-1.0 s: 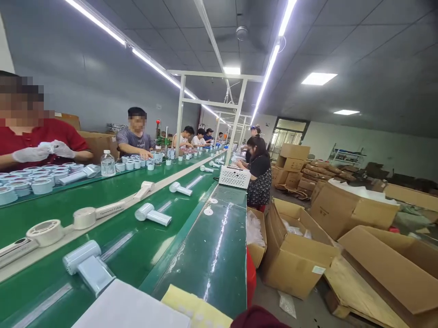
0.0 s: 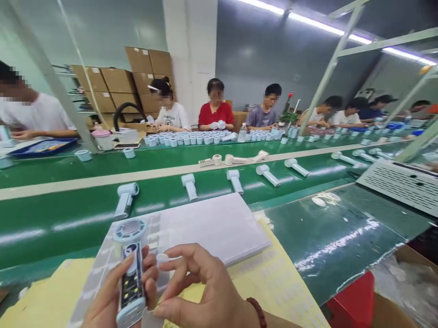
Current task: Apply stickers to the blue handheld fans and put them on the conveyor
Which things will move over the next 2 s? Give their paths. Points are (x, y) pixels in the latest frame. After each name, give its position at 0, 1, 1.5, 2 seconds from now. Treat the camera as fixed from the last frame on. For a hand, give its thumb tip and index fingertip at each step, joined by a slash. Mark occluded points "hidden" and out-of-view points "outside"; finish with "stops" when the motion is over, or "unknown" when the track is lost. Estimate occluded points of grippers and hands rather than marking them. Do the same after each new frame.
gray sticker: (152, 319) outside (131, 327) hidden
right hand: (141, 327)/(160, 256) outside/(144, 266) outside/(145, 267) outside/(159, 241)

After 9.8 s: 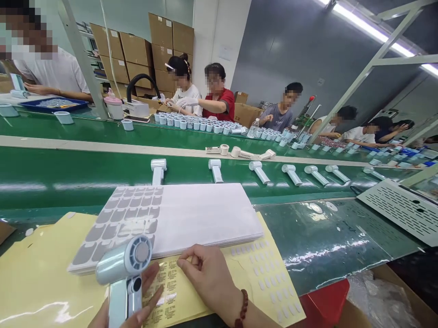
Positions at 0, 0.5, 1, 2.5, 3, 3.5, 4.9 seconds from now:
light blue handheld fan: hidden hidden (131, 258) (111, 172) (126, 170) (164, 172) (164, 172)
right hand: (179, 262)/(179, 268) (175, 269)/(175, 275) (132, 301)/(142, 297) (164, 200)/(163, 185) (165, 197)/(158, 189) (167, 195)/(165, 186) (161, 190)/(169, 182)

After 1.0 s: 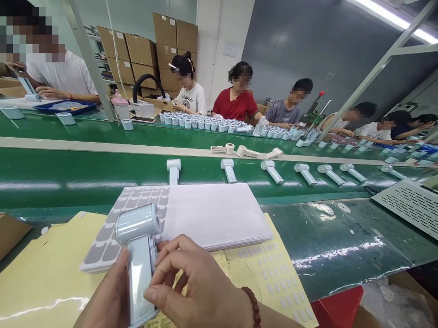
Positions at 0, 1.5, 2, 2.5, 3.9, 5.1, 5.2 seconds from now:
light blue handheld fan: (140, 258) (119, 172) (133, 169) (170, 171) stops
left hand: (135, 253)/(133, 243) (127, 177)/(127, 174) (128, 163)/(124, 162) (98, 191)/(101, 193) (95, 192)/(100, 189) (47, 139)/(33, 136) (23, 135)/(7, 134)
right hand: (142, 303)/(151, 300) (170, 200)/(169, 184) (172, 197)/(164, 189) (173, 195)/(171, 185) (168, 189)/(175, 181) (167, 191)/(171, 182) (167, 193)/(170, 183)

